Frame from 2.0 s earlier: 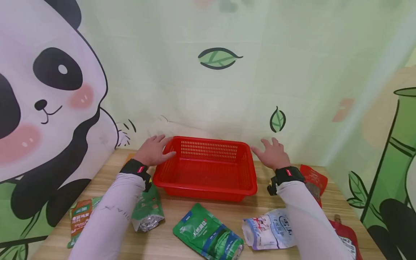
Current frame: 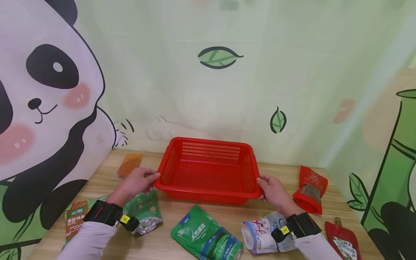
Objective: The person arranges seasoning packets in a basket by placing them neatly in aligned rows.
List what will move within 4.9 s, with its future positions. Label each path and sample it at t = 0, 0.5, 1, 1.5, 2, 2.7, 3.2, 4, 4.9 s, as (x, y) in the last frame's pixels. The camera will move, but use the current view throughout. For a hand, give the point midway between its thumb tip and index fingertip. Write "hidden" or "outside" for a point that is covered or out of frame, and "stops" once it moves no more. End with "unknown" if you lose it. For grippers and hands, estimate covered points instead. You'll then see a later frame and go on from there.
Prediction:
red plastic basket: (209, 170) (217, 171) (223, 172) stops
left hand: (162, 172) (170, 174) (175, 174) (178, 174) (178, 174) (179, 171) (200, 182) (201, 190) (200, 189)
right hand: (250, 174) (257, 175) (263, 176) (266, 176) (266, 176) (269, 174) (270, 175) (271, 175) (279, 172)

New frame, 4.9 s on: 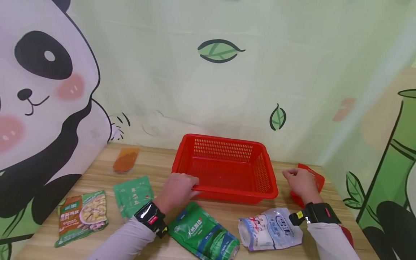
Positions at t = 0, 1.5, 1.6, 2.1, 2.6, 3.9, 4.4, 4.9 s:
red dried chili pouch with clear window: (313, 181) (307, 182) (308, 183) (307, 182) (304, 178) (267, 165) (258, 169) (248, 171)
right hand: (276, 169) (295, 183) (295, 184) (295, 184) (294, 179) (259, 168) (250, 170) (242, 172)

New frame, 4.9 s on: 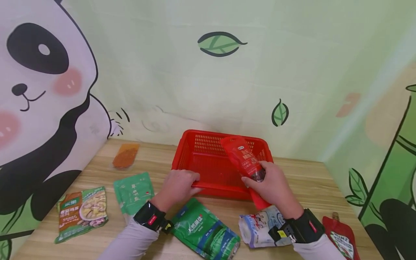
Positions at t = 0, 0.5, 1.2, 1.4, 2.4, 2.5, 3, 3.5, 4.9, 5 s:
red dried chili pouch with clear window: (250, 169) (239, 172) (231, 171) (229, 171) (222, 171) (222, 171) (220, 176) (227, 192) (231, 200) (232, 200)
left hand: (198, 183) (200, 185) (223, 171) (224, 168) (223, 164) (223, 165) (220, 167) (229, 182) (231, 191) (231, 191)
right hand: (243, 169) (236, 172) (228, 172) (226, 172) (221, 175) (220, 176) (218, 180) (228, 173) (225, 180) (225, 180)

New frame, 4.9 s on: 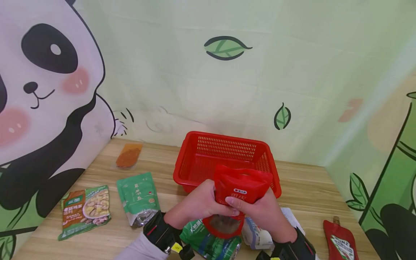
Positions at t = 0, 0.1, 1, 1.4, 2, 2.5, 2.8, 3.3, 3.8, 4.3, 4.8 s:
red dried chili pouch with clear window: (235, 200) (236, 200) (252, 177) (259, 167) (264, 161) (266, 155) (268, 149) (265, 150) (263, 154) stops
left hand: (235, 191) (234, 192) (212, 178) (205, 182) (201, 185) stops
right hand: (229, 180) (229, 180) (245, 161) (252, 153) (258, 147) (262, 140) (265, 135) (261, 137) (258, 143) stops

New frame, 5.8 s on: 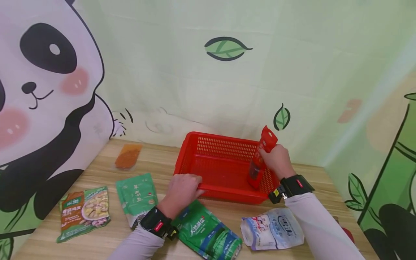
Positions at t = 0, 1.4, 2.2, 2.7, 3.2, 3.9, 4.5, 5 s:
right hand: (257, 149) (252, 154) (259, 154) (238, 196) (243, 218) (249, 224) stops

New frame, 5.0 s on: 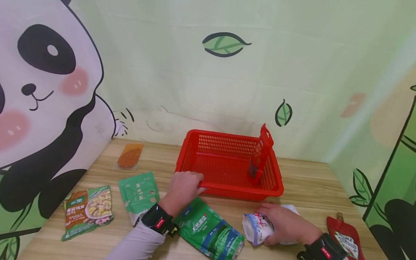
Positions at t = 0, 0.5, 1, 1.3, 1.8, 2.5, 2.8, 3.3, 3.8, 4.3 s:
white and blue salt pouch: (273, 225) (273, 224) (273, 223) (273, 225) (274, 223) (271, 216) (268, 214) (264, 216) (261, 214) (255, 207)
left hand: (201, 182) (201, 182) (201, 182) (201, 182) (200, 182) (217, 189) (230, 197) (240, 208) (239, 205) (232, 196)
right hand: (250, 222) (252, 221) (254, 221) (253, 224) (253, 224) (248, 215) (244, 214) (239, 217) (235, 215) (232, 206)

